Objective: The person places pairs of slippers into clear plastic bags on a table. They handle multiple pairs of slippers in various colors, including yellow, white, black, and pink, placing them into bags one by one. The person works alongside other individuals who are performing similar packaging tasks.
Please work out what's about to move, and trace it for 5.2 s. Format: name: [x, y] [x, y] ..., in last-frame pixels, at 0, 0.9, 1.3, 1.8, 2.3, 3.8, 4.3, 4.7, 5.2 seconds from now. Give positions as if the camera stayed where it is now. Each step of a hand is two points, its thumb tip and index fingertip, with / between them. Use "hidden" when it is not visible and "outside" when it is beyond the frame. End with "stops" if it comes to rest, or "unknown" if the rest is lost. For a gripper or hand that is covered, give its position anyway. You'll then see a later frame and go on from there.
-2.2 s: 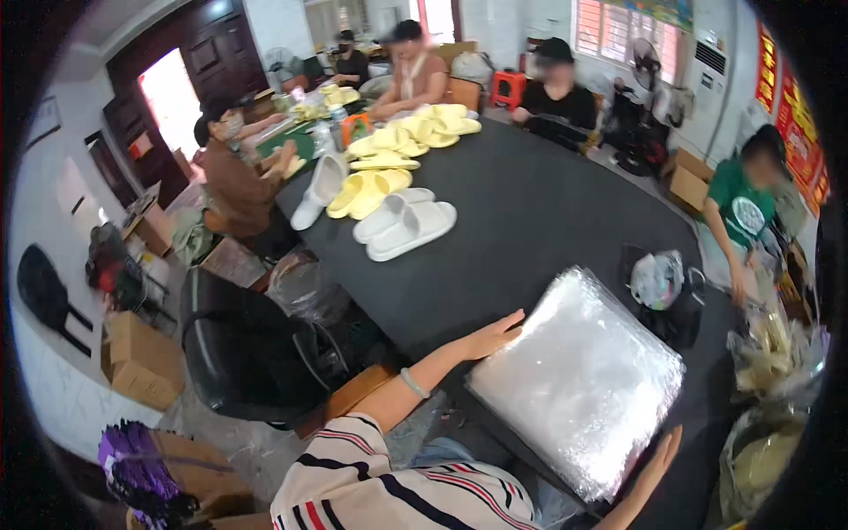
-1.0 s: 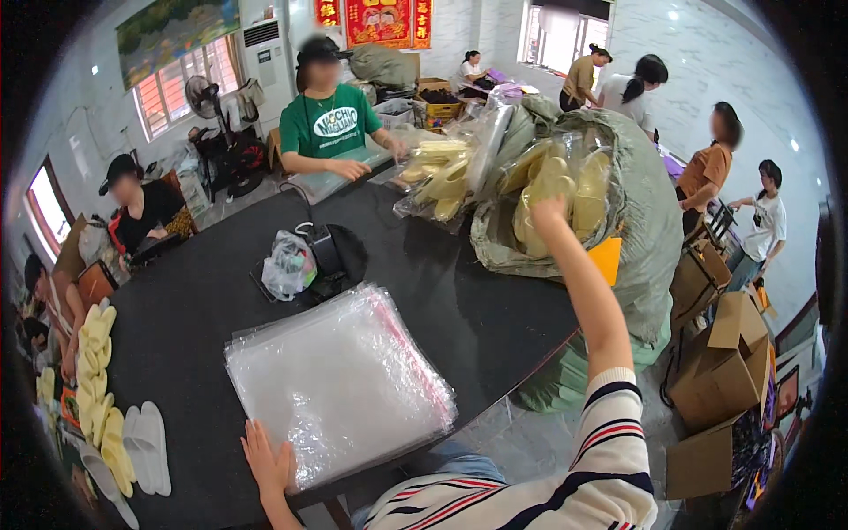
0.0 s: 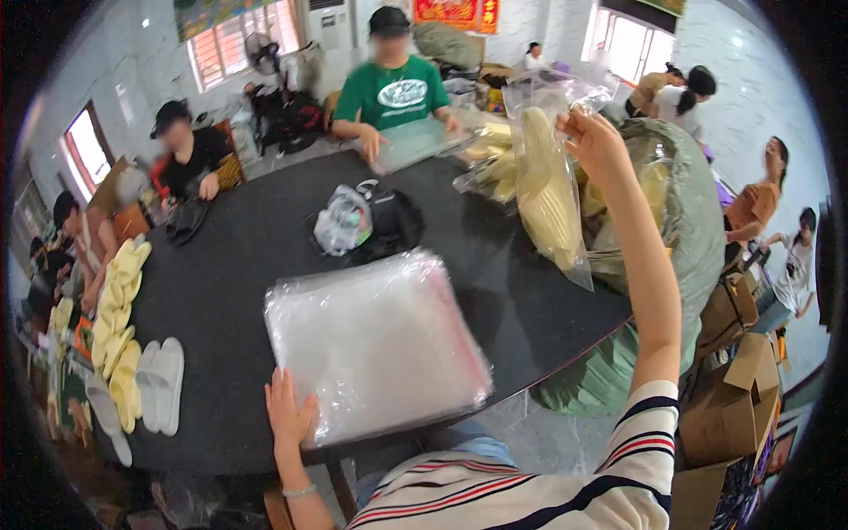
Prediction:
pair of yellow slippers: [547, 192] [343, 335] [341, 336] [354, 341] [359, 331] [388, 352] [389, 353] [358, 361] [226, 374]
clear plastic bag: [549, 183] [359, 333] [355, 337] [372, 352] stops
left hand: [312, 399]/[284, 371] [306, 395]/[274, 371] [282, 408]/[282, 405] [299, 439]/[301, 424] [340, 381]/[317, 357] [356, 390]/[322, 361] [406, 385]/[390, 359] [367, 360]/[353, 351] [232, 389]/[223, 373]
right hand: [573, 109]/[565, 110] [501, 348]/[494, 355] [442, 370]/[444, 368] [482, 353]/[469, 350] [388, 354]/[366, 325] [392, 352]/[401, 348] [458, 327]/[453, 313] [454, 332]/[450, 316] [450, 338]/[449, 319]

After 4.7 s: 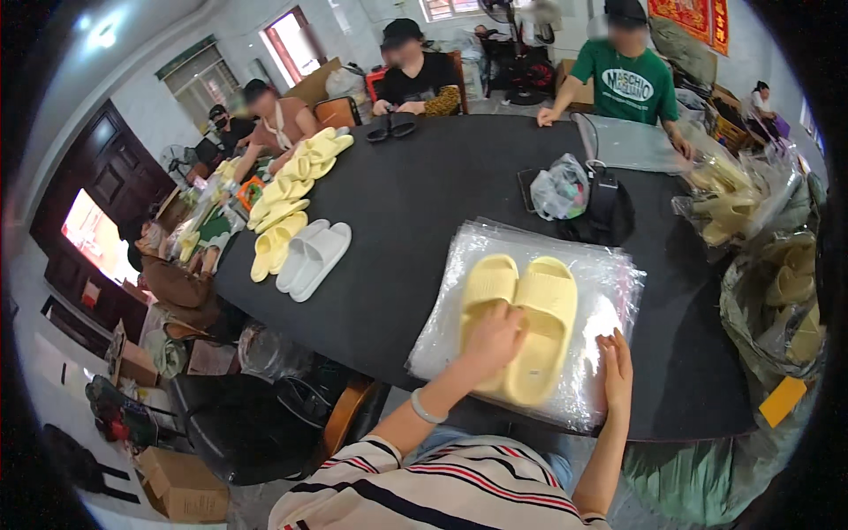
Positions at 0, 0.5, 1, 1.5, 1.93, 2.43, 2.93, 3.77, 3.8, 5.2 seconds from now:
pair of yellow slippers: [518, 327] [384, 277] [365, 265] [329, 250] [315, 239] [321, 244] stops
pair of yellow slippers: [808, 334] [808, 334] [808, 334] [808, 334] [808, 334] [808, 334] [808, 334] [814, 321] [810, 318] [519, 320]
clear plastic bag: [808, 331] [808, 331] [808, 331] [808, 331] [808, 331] [808, 331] [808, 331] hidden [815, 308] [483, 295]
left hand: [523, 330]/[516, 315] [380, 292]/[380, 275] [380, 306]/[362, 282] [352, 274]/[329, 261] [336, 256]/[306, 248] [446, 313]/[439, 288] [447, 326]/[444, 294] [452, 326]/[447, 294] [452, 327]/[447, 295] [452, 333]/[452, 305]
right hand: [610, 348]/[614, 330] [604, 351]/[613, 332] [605, 355]/[613, 334] [607, 354]/[613, 337] [603, 356]/[610, 339] [607, 357]/[623, 333] [725, 305]/[733, 289] unknown

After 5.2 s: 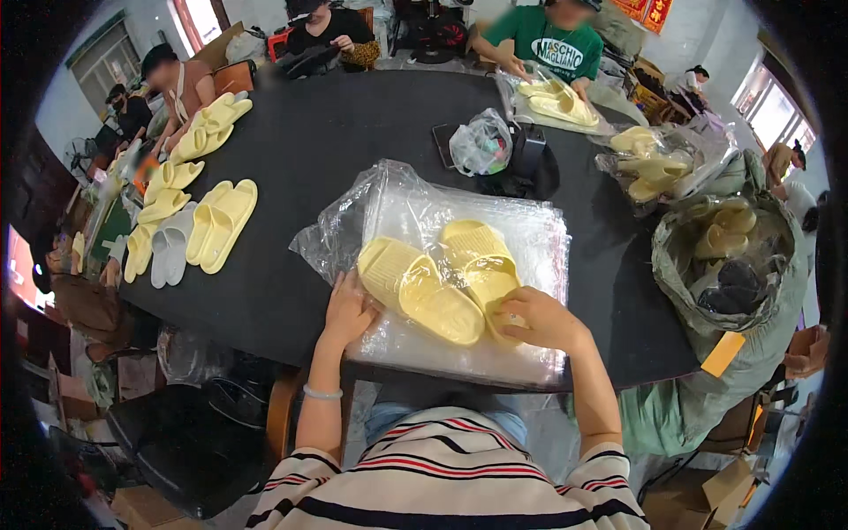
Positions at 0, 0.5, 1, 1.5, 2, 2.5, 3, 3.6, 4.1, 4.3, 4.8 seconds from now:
pair of yellow slippers: [448, 282] [435, 269] [443, 251] [548, 292] [534, 297] [604, 307] stops
clear plastic bag: [404, 258] [396, 247] [394, 244] [484, 286] [482, 283] [470, 283] [469, 285] [472, 286] [461, 285] [455, 284] [454, 282]
left hand: [374, 303]/[371, 273] [370, 302]/[369, 277] [375, 299]/[373, 272] [373, 289]/[361, 257] [400, 291]/[391, 259] [375, 304]/[362, 271] [357, 308]/[340, 274] [363, 324]/[373, 288] [359, 333]/[360, 301] [358, 336]/[353, 301] [393, 188]/[392, 188]
right hand: [502, 324]/[497, 308] [437, 286]/[450, 255] [445, 250]/[450, 220] [547, 297]/[551, 265] [530, 298]/[533, 270] [615, 307]/[625, 308] [544, 341]/[575, 294] [561, 315]/[566, 290] [478, 297]/[487, 257] stops

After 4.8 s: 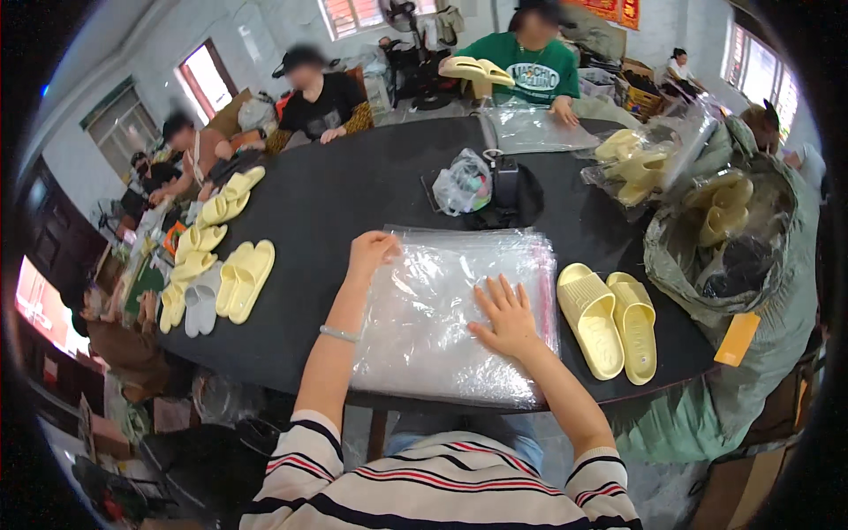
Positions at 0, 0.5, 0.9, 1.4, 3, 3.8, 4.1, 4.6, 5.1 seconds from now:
pair of yellow slippers: [607, 322] [607, 322] [607, 322] [607, 322] [609, 318] [467, 316] [472, 316] [468, 315] [414, 323]
left hand: [389, 237]/[390, 237] [387, 264]/[372, 256] [377, 297]/[371, 277] [377, 279]/[370, 261] [427, 319]/[413, 288] [399, 299]/[401, 285] [403, 298]/[400, 283] [482, 329]/[474, 300] [425, 327]/[409, 317]

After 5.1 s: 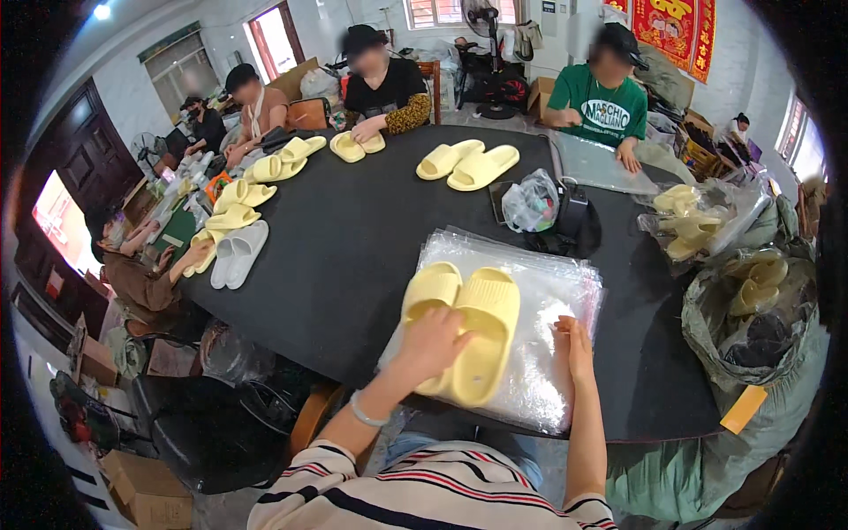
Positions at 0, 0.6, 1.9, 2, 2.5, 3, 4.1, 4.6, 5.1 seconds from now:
pair of yellow slippers: [460, 329] [330, 209] stops
pair of light gray slippers: hidden hidden [740, 215] [748, 220] [717, 280] [563, 267] [488, 332] [498, 332] [488, 329]
clear plastic bag: hidden hidden [740, 212] [748, 217] [721, 275] [569, 263] [494, 330] stops
left hand: [472, 336]/[457, 322] [305, 177]/[294, 158] [445, 311]/[442, 282] [452, 310]/[449, 281] [449, 313]/[445, 284] [454, 313]/[450, 282] [402, 321]/[404, 300] [462, 313]/[462, 292] [460, 317]/[460, 299]
right hand: [575, 321]/[560, 320] [565, 325]/[557, 322] [704, 240]/[721, 242] [722, 245]/[735, 247] [775, 227]/[771, 211] [693, 249]/[675, 230] [590, 367]/[583, 379] [559, 340]/[553, 318] [490, 334]/[494, 309]

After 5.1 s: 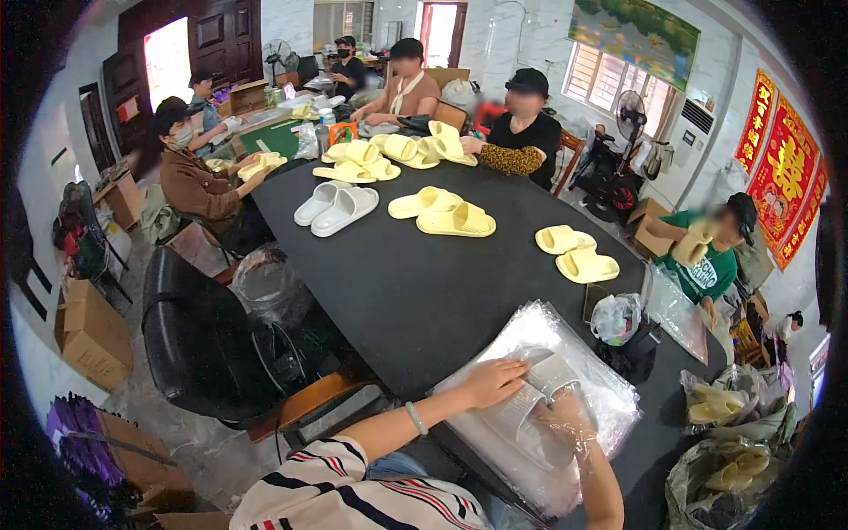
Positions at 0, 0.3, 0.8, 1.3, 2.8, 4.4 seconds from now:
pair of light gray slippers: [537, 404] [568, 418] [652, 475] [553, 431] [552, 432] [522, 381]
left hand: [520, 383]/[526, 367] [521, 389]/[529, 366] [519, 409]/[525, 373] [499, 394]/[517, 365] [506, 334]/[513, 310] [512, 366]/[514, 360]
right hand: [534, 409]/[545, 390] [572, 421]/[584, 408] [653, 473]/[662, 460] [550, 425]/[558, 407] [544, 420]/[553, 412] [576, 428]/[575, 420]

